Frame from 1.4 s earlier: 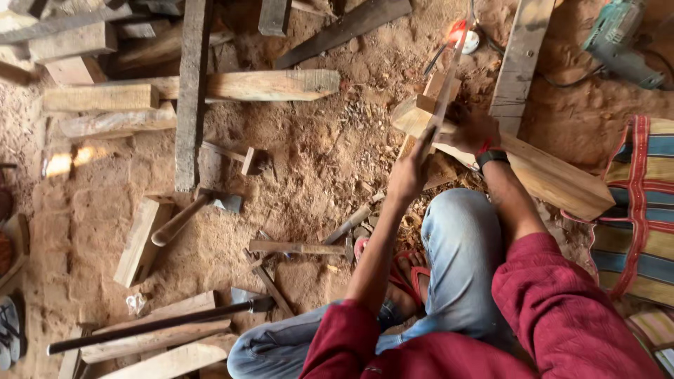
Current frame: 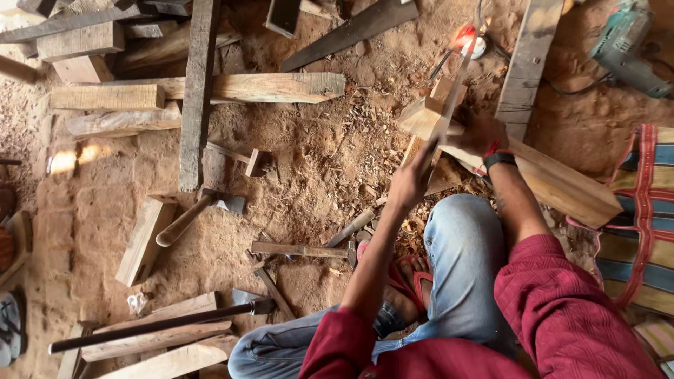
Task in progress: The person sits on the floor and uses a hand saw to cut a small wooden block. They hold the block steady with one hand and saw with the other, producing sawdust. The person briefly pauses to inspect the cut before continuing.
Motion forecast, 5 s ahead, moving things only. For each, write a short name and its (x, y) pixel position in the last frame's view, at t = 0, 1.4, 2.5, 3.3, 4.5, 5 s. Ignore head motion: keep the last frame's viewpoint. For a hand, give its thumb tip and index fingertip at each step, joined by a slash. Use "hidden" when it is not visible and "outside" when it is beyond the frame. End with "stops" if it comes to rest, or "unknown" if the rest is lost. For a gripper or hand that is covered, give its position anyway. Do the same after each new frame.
hand saw with narrow pointed blade: (447, 112) (442, 120) (397, 218) (403, 209) (440, 111) (413, 184)
left hand: (431, 168)/(430, 141) (426, 172)/(425, 144) (374, 298)/(375, 275) (383, 293)/(380, 258) (421, 160)/(429, 131) (397, 259)/(398, 228)
right hand: (442, 143)/(456, 113) (440, 149)/(454, 112) (443, 134)/(453, 117) (434, 151)/(457, 108) (429, 141)/(455, 98) (430, 142)/(457, 97)

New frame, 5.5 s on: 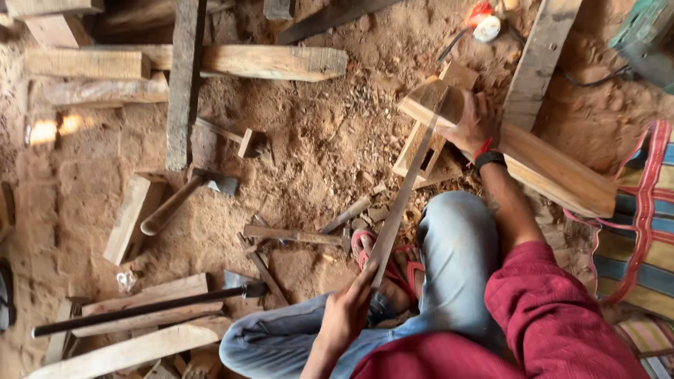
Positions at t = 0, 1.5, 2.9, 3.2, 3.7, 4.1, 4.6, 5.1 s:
hand saw with narrow pointed blade: (405, 192) (405, 195) (401, 189) (454, 88) (408, 186) (420, 192) (460, 95) (436, 158)
long wooden block with notched end: (511, 156) (509, 152) (511, 150) (514, 149) (517, 150) (526, 146) (525, 152) (523, 152)
left hand: (368, 292)/(374, 263) (367, 294)/(374, 270) (366, 285)/(367, 259) (432, 145)/(436, 119) (375, 281)/(376, 258) (396, 291)/(399, 267) (448, 157)/(444, 126) (423, 222)/(423, 192)
right hand: (435, 132)/(465, 89) (432, 132)/(463, 86) (437, 126)/(464, 82) (438, 129)/(467, 77) (441, 125)/(470, 78) (451, 120)/(461, 77) (454, 121)/(467, 78) (438, 135)/(469, 83)

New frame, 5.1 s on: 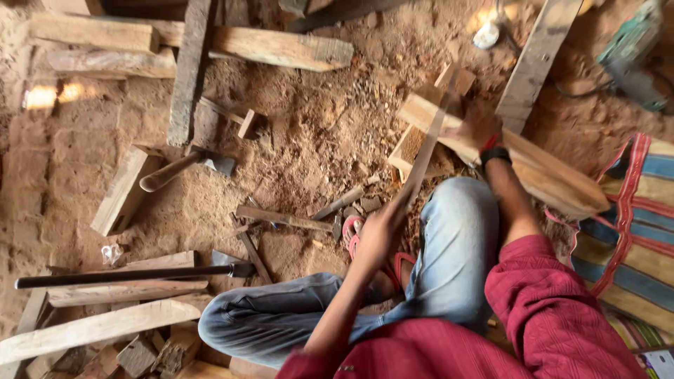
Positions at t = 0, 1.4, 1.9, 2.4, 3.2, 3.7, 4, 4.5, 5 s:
hand saw with narrow pointed blade: (425, 151) (439, 118) (414, 174) (420, 154) (454, 88) (437, 122) (445, 105) (454, 85) (414, 170)
left hand: (409, 212)/(411, 182) (413, 185)/(420, 154) (377, 266)/(386, 237) (392, 240)/(389, 209) (437, 140)/(440, 112) (407, 192)/(417, 162) (412, 182)/(422, 152) (435, 139)/(443, 109) (380, 256)/(385, 228)
right hand: (430, 134)/(462, 88) (437, 130)/(459, 99) (448, 123)/(464, 98) (449, 137)/(460, 81) (443, 123)/(452, 93) (438, 131)/(450, 95) (442, 122)/(454, 93) (448, 121)/(454, 94) (432, 127)/(457, 97)

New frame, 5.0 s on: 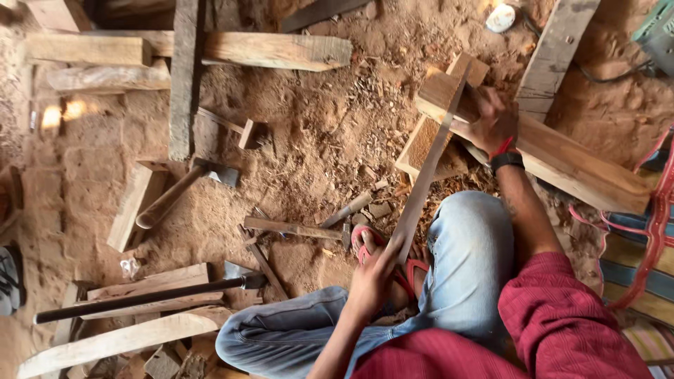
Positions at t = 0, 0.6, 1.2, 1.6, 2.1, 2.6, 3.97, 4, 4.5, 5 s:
hand saw with narrow pointed blade: (427, 174) (416, 193) (424, 167) (463, 82) (403, 207) (423, 157) (382, 236) (392, 223) (431, 167) (427, 182)
long wooden block with notched end: (531, 145) (528, 147) (529, 149) (532, 145) (529, 148) (533, 147) (525, 158) (523, 155) (531, 157) (528, 153)
left hand: (394, 265)/(398, 237) (379, 296)/(383, 269) (390, 255)/(394, 228) (436, 149)/(441, 120) (367, 308)/(372, 285) (402, 221)/(405, 192) (369, 285)/(367, 256) (372, 286)/(369, 255) (402, 254)/(403, 224) (399, 267)/(401, 241)
right hand: (445, 122)/(472, 88) (444, 125)/(469, 90) (465, 113)/(473, 82) (460, 111)/(474, 80) (440, 127)/(467, 79) (450, 119)/(472, 77) (437, 131)/(469, 94) (437, 131)/(472, 95) (447, 135)/(469, 85) (452, 132)/(474, 90)

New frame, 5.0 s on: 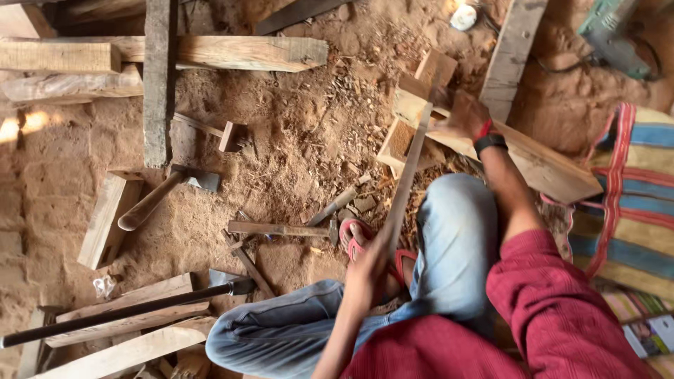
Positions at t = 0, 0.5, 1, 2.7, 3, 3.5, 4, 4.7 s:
hand saw with narrow pointed blade: (408, 174) (441, 90) (435, 99) (407, 191) (428, 118) (409, 196) (406, 190) (397, 191)
left hand: (387, 257)/(387, 231) (421, 158)/(424, 130) (418, 174)/(418, 142) (388, 266)/(395, 252) (414, 191)/(417, 160) (391, 289)/(391, 258) (387, 277)/(384, 243) (380, 284)/(378, 253)
right hand: (426, 127)/(444, 88) (432, 115)/(445, 84) (429, 119)/(446, 81) (429, 118)/(446, 91) (427, 119)/(449, 92) (430, 116)/(452, 96) (434, 102)/(462, 78) (419, 116)/(436, 74)

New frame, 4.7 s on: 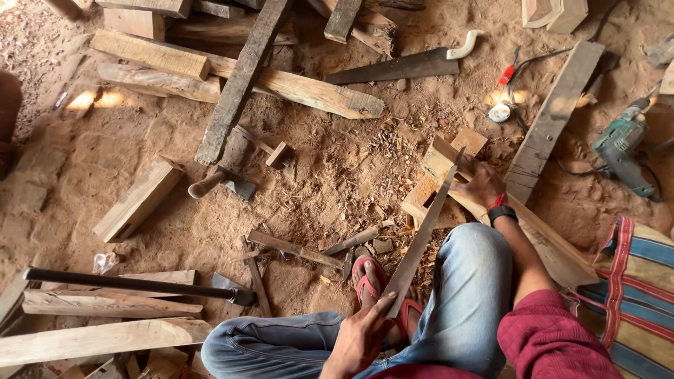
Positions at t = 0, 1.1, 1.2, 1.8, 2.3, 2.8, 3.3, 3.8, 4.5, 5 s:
hand saw with narrow pointed blade: (421, 239) (417, 236) (418, 235) (419, 235) (418, 236) (419, 236) (471, 145) (426, 221) (431, 214) (413, 253)
left hand: (387, 326)/(392, 294) (383, 318)/(387, 286) (385, 318)/(388, 287) (386, 315)/(389, 283) (385, 316)/(393, 295) (385, 324)/(391, 289) (448, 196)/(454, 172) (399, 291)/(407, 259) (406, 280)/(412, 249) (373, 342)/(383, 310)

